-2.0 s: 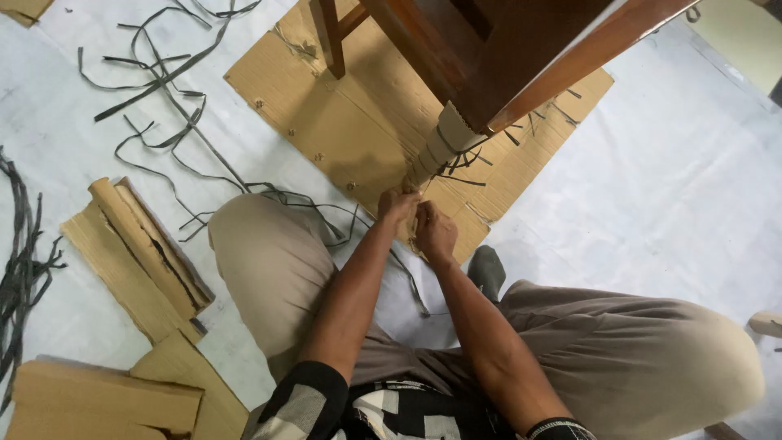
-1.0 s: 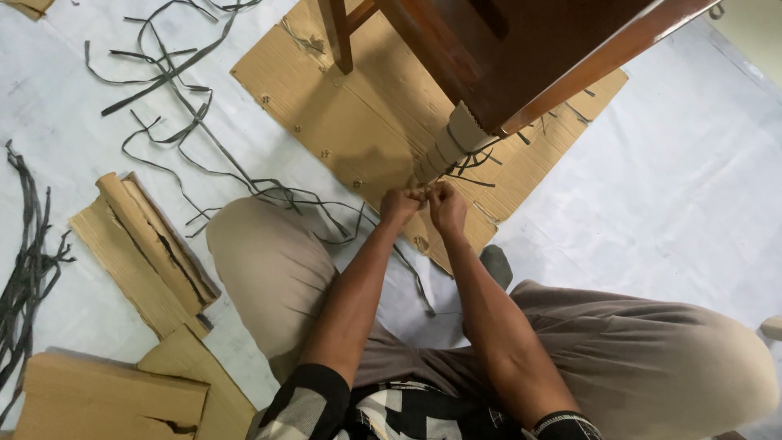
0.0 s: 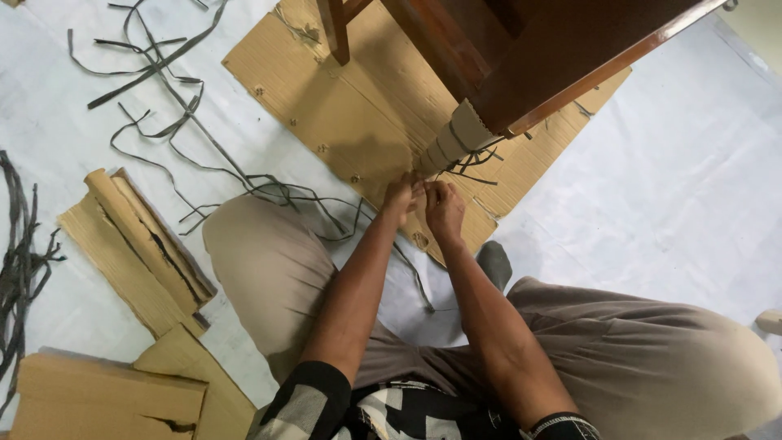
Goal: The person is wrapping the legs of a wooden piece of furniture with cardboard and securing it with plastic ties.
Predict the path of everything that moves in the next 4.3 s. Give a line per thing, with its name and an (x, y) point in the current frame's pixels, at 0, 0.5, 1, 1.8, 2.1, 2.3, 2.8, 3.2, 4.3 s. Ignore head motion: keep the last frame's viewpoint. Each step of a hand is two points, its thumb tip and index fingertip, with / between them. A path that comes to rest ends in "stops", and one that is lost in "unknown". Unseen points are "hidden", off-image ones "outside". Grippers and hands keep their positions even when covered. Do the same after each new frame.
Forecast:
left hand: (409, 173)/(419, 180) (419, 170)/(422, 177) (420, 190)/(420, 188) (404, 183)/(400, 184) (402, 179)/(399, 180) (402, 176)/(399, 178) (403, 185)/(403, 187) (417, 200)/(420, 197) (428, 186)/(424, 191)
right hand: (428, 187)/(428, 190) (429, 187)/(425, 191) (427, 191)/(426, 194) (443, 186)/(446, 190) (445, 185)/(449, 190) (447, 182)/(451, 186) (443, 192)/(443, 190) (430, 190)/(428, 181) (426, 195)/(428, 196)

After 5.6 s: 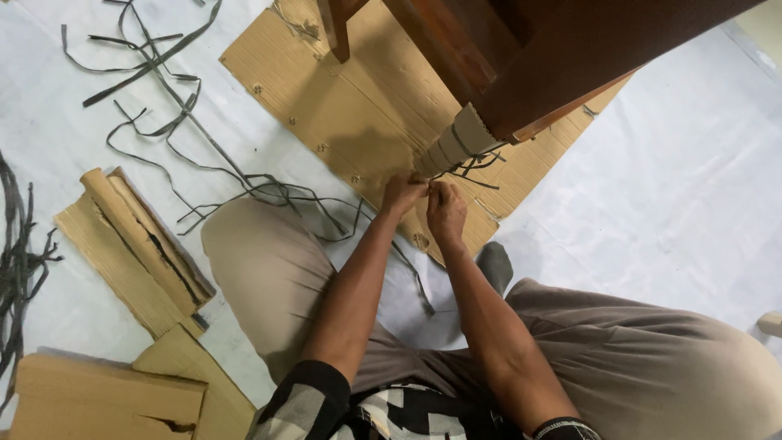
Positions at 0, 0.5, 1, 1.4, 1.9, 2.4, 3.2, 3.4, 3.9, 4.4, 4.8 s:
wooden chair: (519, 51) (519, 51) (519, 51) (519, 51) (519, 51) (519, 51) (519, 51) (562, 32) (577, 21) (577, 0) outside
large flat cardboard mat: (401, 108) (401, 108) (401, 108) (401, 108) (401, 108) (401, 108) (401, 108) (401, 108) (401, 108) (401, 108) (416, 95)
black plastic tie: (429, 180) (430, 181) (427, 177) (428, 174) (430, 173) (433, 177) (459, 248) stops
left hand: (429, 188)/(425, 186) (430, 187)/(428, 182) (417, 177)/(413, 177) (412, 177)/(410, 177) (410, 176)/(410, 176) (417, 186)/(416, 182) (424, 153)/(434, 138) (446, 163)/(450, 124) (453, 159)/(455, 129) (370, 114)/(391, 99) (345, 79)/(372, 58)
right hand: (433, 189)/(430, 189) (435, 189)/(435, 189) (446, 180)/(445, 190) (448, 176)/(449, 187) (450, 176)/(451, 188) (455, 166)/(456, 169) (565, 140)/(562, 118) (572, 148)/(612, 112) (543, 147)/(609, 105) (481, 98)/(533, 81) (516, 75)/(535, 75)

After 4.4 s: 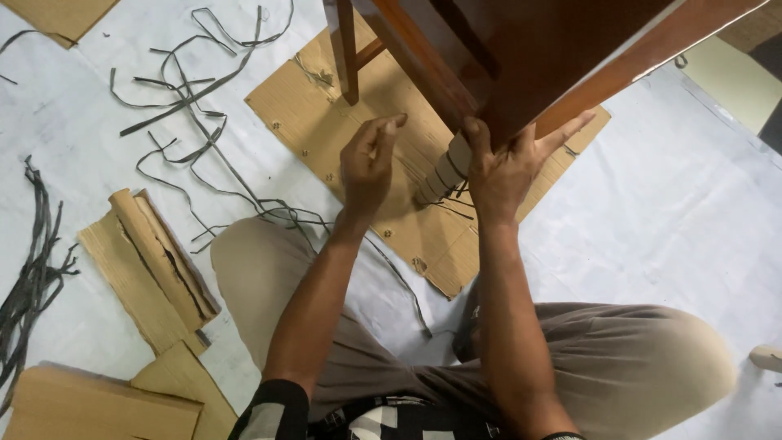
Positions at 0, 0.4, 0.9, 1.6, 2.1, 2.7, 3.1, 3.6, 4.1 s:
wooden chair: (519, 51) (520, 45) (525, 31) (518, 9) (515, 33) (559, 71) (593, 71) (591, 78) (569, 83)
large flat cardboard mat: (413, 137) (421, 128) (421, 113) (415, 116) (420, 130) (460, 160) (461, 152) (461, 155) (464, 168)
left hand: (389, 125)/(404, 117) (373, 100)/(391, 91) (370, 22)/outside outside outside (359, 63)/(383, 53) (380, 96)/(402, 88) (395, 108)/(413, 105) (462, 170)/(468, 161)
right hand: (466, 116)/(502, 110) (486, 97)/(504, 107) (515, 69)/(524, 88) (516, 90)/(578, 52) (545, 101)/(554, 94) (664, 115)/(661, 116) (635, 126)/(678, 114) (619, 129)/(668, 104) (653, 108)/(712, 80)

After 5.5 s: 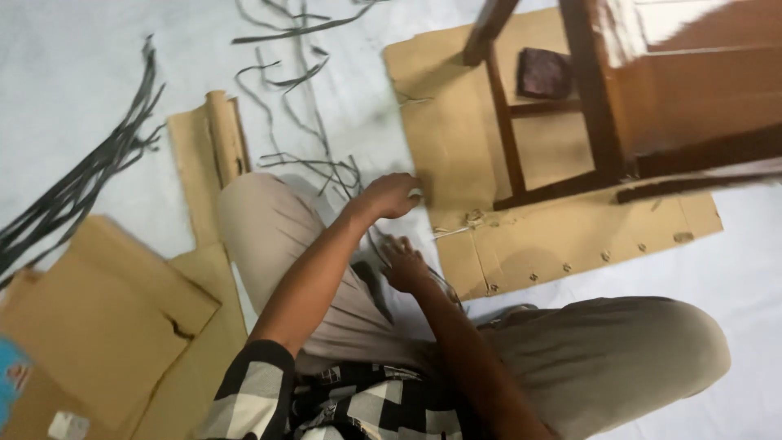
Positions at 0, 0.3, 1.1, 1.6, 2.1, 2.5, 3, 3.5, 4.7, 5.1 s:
corrugated cardboard strip: (195, 177) (195, 177) (210, 188) (213, 181) (235, 88) (513, 121) (530, 215) (578, 222) stops
left hand: (418, 198)/(421, 188) (378, 191)/(379, 179) (239, 254)/(217, 242) (231, 245)/(232, 240) (219, 188)/(224, 174) (346, 190)/(360, 184) (477, 219)/(502, 190) (534, 224)/(537, 200) (536, 229)/(532, 207) (531, 229)/(528, 205)
right hand: (381, 270)/(384, 246) (371, 265)/(370, 249) (366, 266)/(364, 250) (375, 261)/(379, 250) (373, 238)/(374, 229) (453, 201)/(468, 170) (513, 241)/(517, 236) (545, 243)/(569, 230) (535, 233)/(561, 233) (533, 231)/(561, 231)

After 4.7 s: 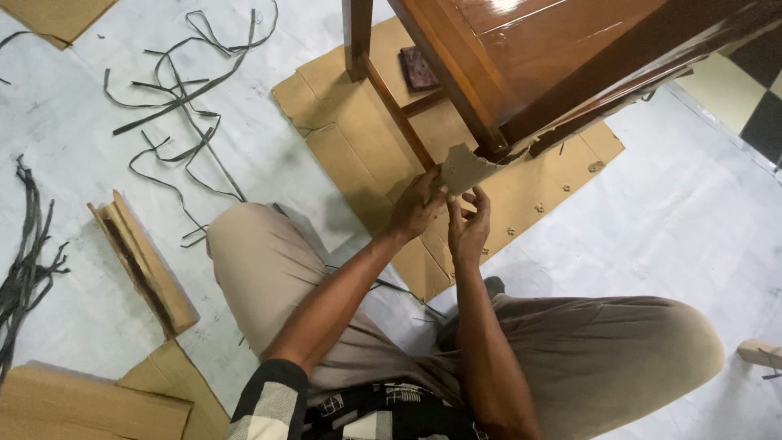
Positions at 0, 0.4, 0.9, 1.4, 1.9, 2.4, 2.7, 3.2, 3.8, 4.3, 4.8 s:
corrugated cardboard strip: (470, 171) (470, 168) (468, 166) (376, 161) stops
black plastic tie: hidden hidden hidden hidden hidden hidden hidden (92, 224) (92, 224) (134, 231) (93, 235)
left hand: (448, 190)/(441, 170) (447, 191)/(439, 169) (435, 187)/(430, 172) (390, 195)/(382, 177) (334, 211)/(331, 199) (199, 268)/(199, 277) (209, 258)/(211, 266) (225, 261)/(228, 267) (224, 266)/(223, 264) (233, 252)/(229, 245) (208, 248)/(209, 234)
right hand: (453, 193)/(477, 185) (450, 192)/(477, 182) (446, 195)/(478, 189) (397, 244)/(410, 238) (352, 269)/(359, 257) (360, 282)/(364, 282) (329, 284)/(339, 274) (334, 284)/(344, 277) (319, 279)/(329, 259) (321, 270)/(332, 254) (297, 251)/(307, 242)

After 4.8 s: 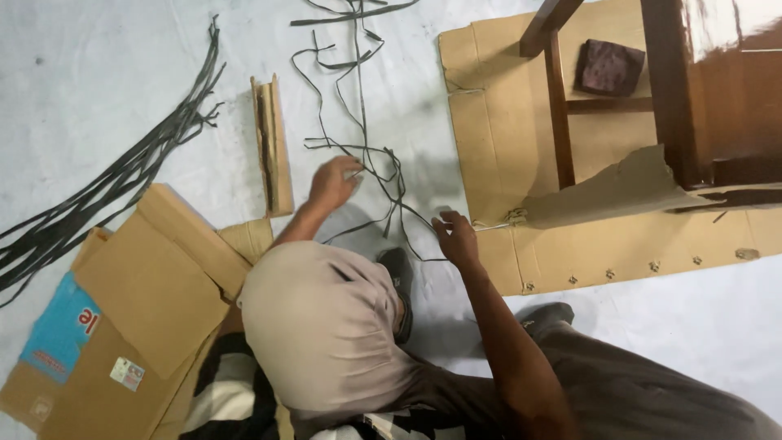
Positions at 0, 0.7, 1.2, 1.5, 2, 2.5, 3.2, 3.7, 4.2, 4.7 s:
corrugated cardboard strip: (611, 193) (611, 193) (611, 193) (611, 193) (658, 232) (668, 237) (656, 240) (646, 233) (643, 232) (643, 227)
black plastic tie: (357, 175) (386, 198) (600, 269) (750, 292) outside outside outside outside outside outside
left hand: (356, 182)/(362, 169) (377, 199)/(378, 197) (462, 146)/(468, 146) (573, 151)/(577, 152) (647, 242)/(646, 197) (672, 256)/(656, 220) (608, 197)/(638, 170) (650, 193)/(676, 144) (635, 195)/(641, 188) (627, 190)/(648, 155)
right hand: (432, 222)/(441, 216) (456, 233)/(463, 227) (523, 197)/(500, 187) (633, 237)/(628, 254) (681, 286)/(676, 273) (663, 250)/(693, 230) (642, 225)/(668, 249) (643, 218)/(660, 227) (636, 220)/(660, 218) (633, 216)/(658, 211)

